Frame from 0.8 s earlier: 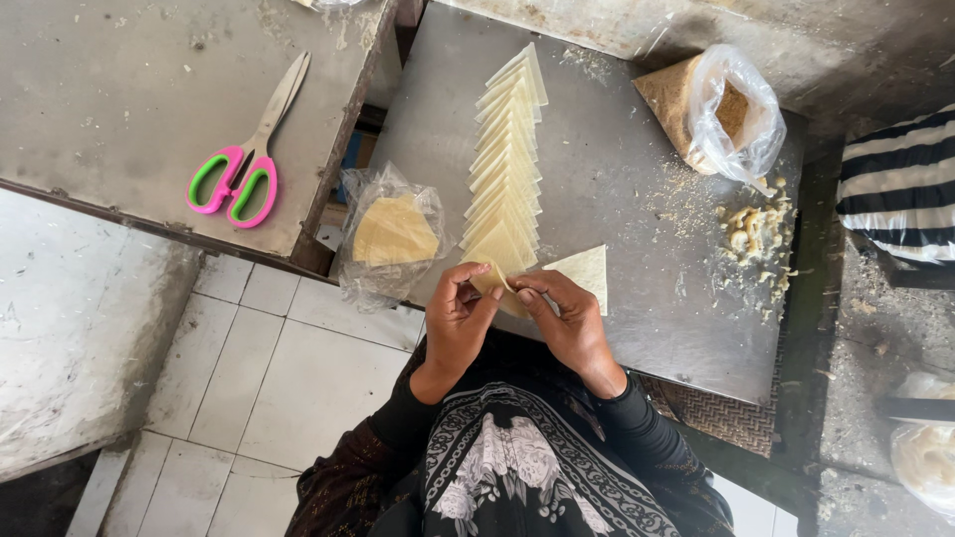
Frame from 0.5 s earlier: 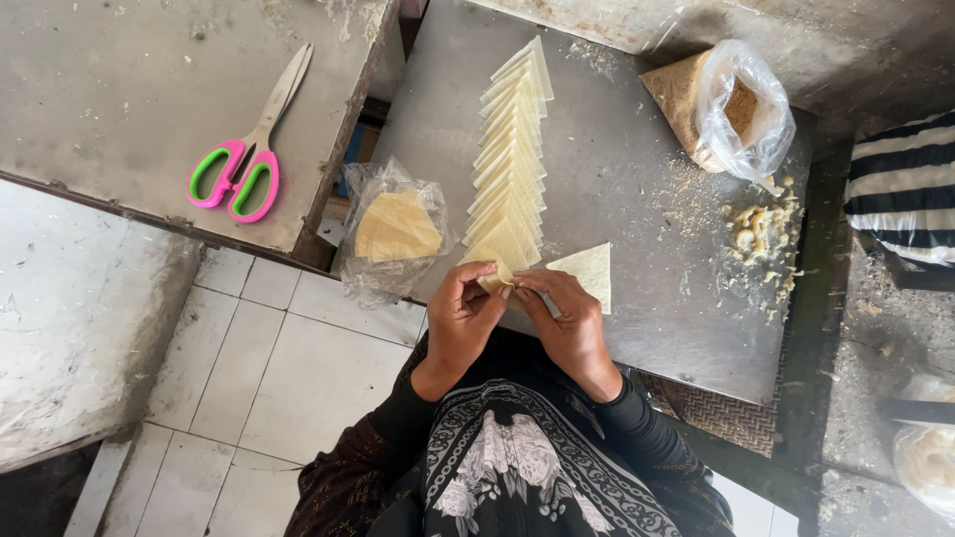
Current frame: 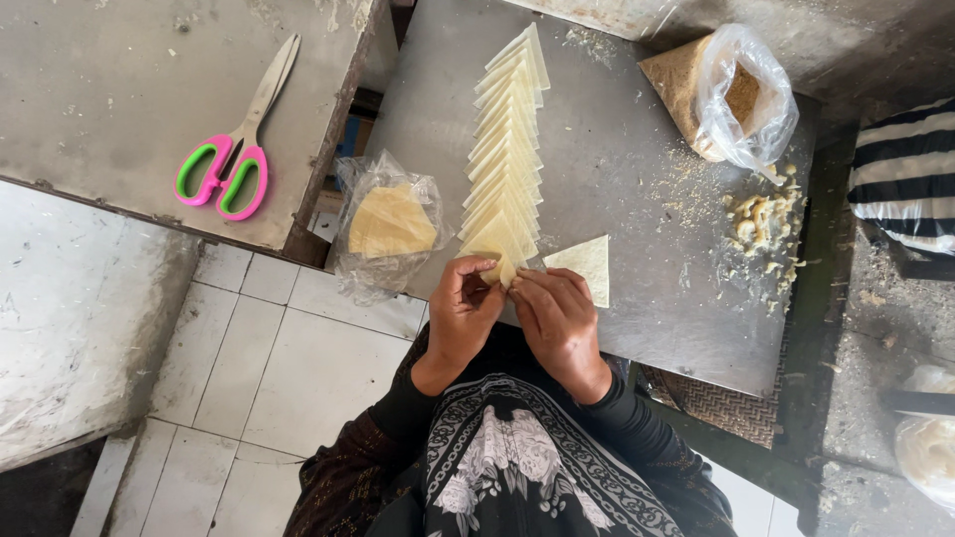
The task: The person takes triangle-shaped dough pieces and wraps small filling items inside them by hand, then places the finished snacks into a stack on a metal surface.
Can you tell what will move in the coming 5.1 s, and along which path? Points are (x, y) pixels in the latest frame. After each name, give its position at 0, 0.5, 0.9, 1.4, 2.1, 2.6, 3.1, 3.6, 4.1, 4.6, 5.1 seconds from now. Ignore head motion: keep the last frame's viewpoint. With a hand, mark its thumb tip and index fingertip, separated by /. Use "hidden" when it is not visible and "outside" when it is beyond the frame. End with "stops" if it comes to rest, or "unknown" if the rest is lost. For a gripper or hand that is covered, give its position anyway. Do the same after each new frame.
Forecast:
small bunch of triangular dough sheets: (503, 273) (513, 281) (515, 285) (521, 297) (518, 295) (471, 286) (399, 274) (403, 273) stops
single thin triangular dough sheet: hidden hidden hidden hidden hidden (544, 259) (485, 251) stops
left hand: (502, 287)/(490, 264) (509, 291)/(511, 282) (513, 291)/(511, 282) (512, 291)/(509, 284) (522, 297)/(510, 282) (449, 285)/(436, 274) (382, 271)/(366, 260) (390, 272)/(372, 261) (393, 272)/(376, 262) stops
right hand: (516, 290)/(520, 281) (531, 283)/(533, 278) (528, 287)/(529, 284) (548, 279)/(542, 276) (536, 295)/(535, 271) (576, 251)/(573, 241) (505, 245)/(501, 231) (483, 281)/(472, 253) (502, 244)/(499, 237) (485, 278)/(475, 253) (481, 281)/(473, 257)

